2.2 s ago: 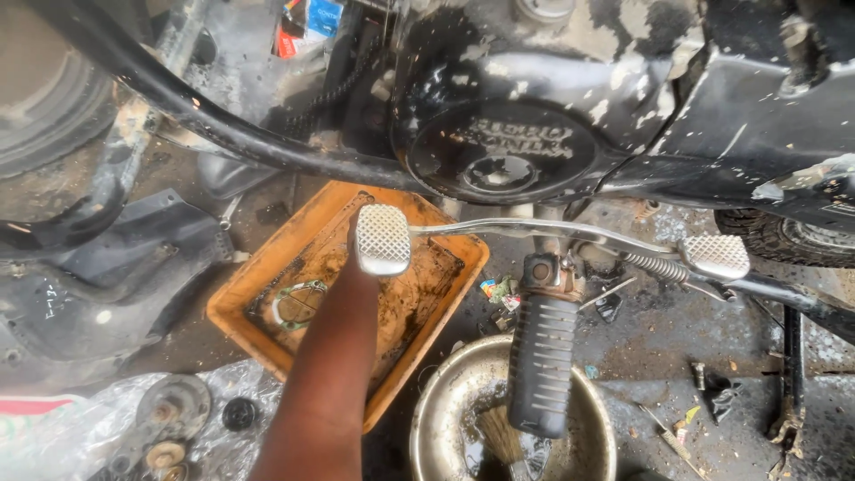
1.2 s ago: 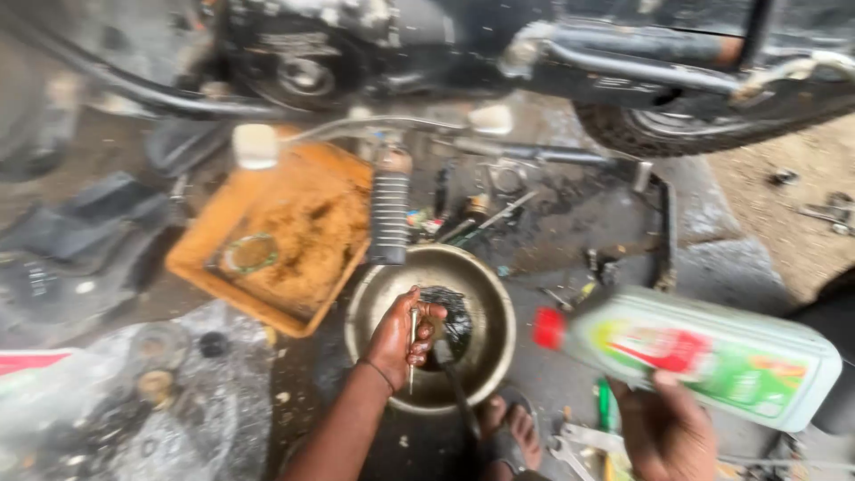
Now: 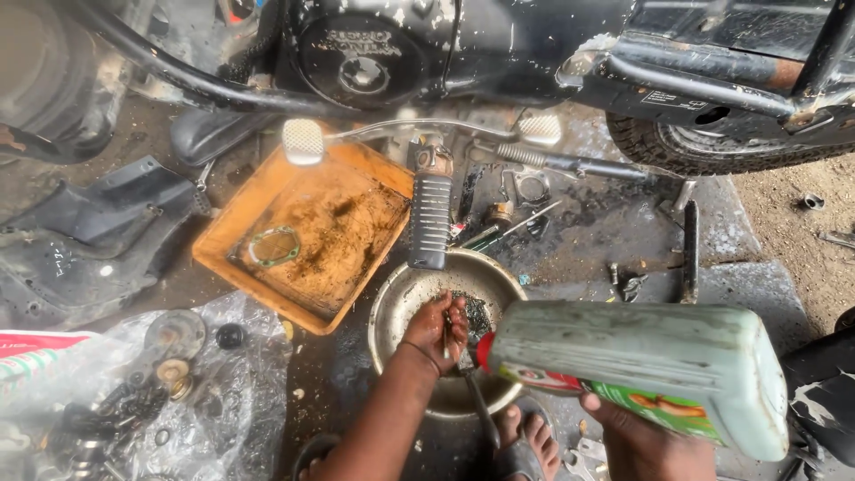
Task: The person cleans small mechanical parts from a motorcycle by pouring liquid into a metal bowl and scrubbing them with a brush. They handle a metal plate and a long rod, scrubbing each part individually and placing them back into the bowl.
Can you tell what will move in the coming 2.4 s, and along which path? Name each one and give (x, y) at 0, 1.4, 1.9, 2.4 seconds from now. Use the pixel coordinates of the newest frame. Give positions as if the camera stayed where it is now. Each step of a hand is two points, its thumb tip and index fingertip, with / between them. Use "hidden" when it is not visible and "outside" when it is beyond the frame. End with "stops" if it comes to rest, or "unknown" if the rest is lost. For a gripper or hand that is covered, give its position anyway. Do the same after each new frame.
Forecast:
plastic oil bottle with red cap: (639, 367) hidden hidden (583, 319)
left hand: (447, 292)/(456, 300) (459, 302)/(480, 315) (483, 310)/(490, 332) (483, 305)/(485, 315)

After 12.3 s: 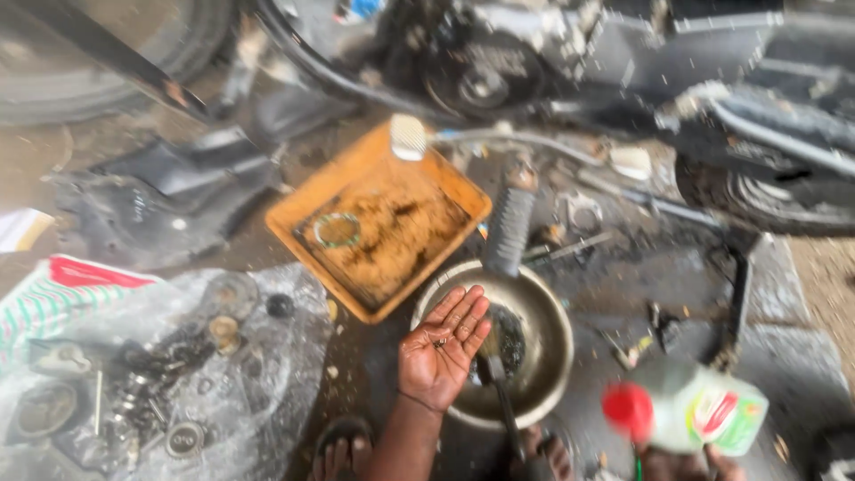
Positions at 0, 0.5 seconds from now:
plastic oil bottle with red cap: (692, 412) (638, 410)
tiny metal parts: (440, 343) (472, 353)
left hand: (442, 325)/(460, 290) (457, 309)/(503, 304)
right hand: outside/(718, 420) (631, 450)/(669, 393)

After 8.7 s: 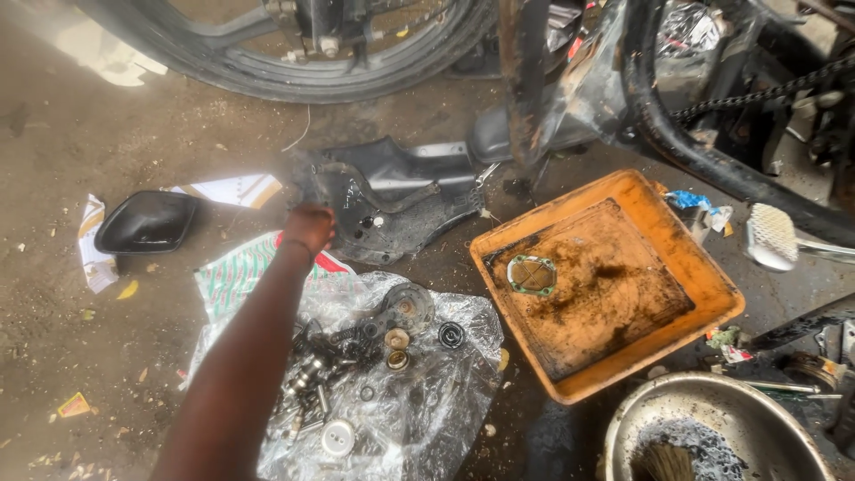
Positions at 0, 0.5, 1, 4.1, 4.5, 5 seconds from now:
orange plastic tray: (604, 283) (604, 283) (604, 283) (515, 274) (490, 281) (495, 275)
curved metal pipe with flange plate: hidden hidden (673, 359) (673, 359) (673, 359) (693, 360)
left hand: (327, 214)/(337, 213) (312, 236)/(324, 222) (446, 302)/(452, 293) (435, 329)/(440, 324) (415, 365)/(422, 352) (479, 400)/(449, 366)

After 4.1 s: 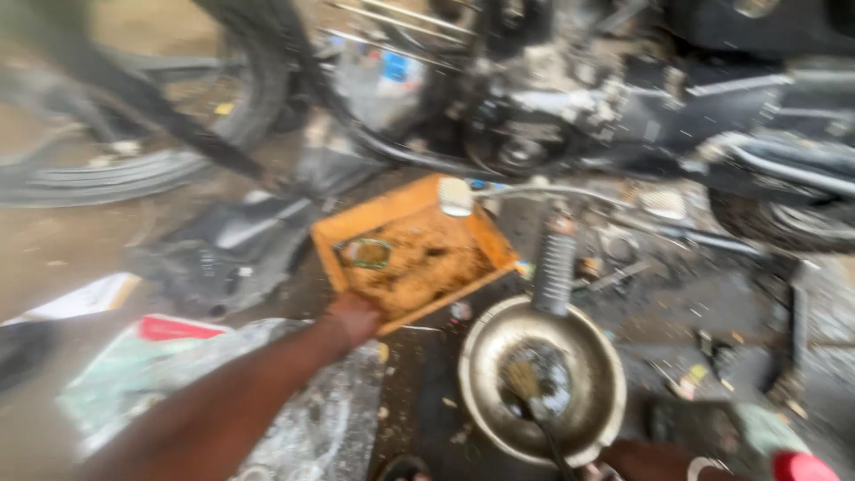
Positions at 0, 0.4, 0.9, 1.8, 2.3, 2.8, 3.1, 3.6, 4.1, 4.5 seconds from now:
orange plastic tray: (414, 254) (393, 270) (390, 265) (384, 269) (383, 267) (407, 261) stops
curved metal pipe with flange plate: (561, 272) (561, 272) (571, 268) (594, 259) (608, 260) (575, 339) (559, 340) (543, 341) (528, 321) (457, 291)
left hand: (362, 330)/(366, 323) (355, 368)/(358, 355) (414, 373)/(381, 356) (394, 365)/(376, 365) (420, 376)/(401, 377) (518, 385)/(511, 350) (508, 387)/(503, 364) (491, 337)/(486, 346) (484, 355)/(475, 330) (454, 310)/(447, 296)

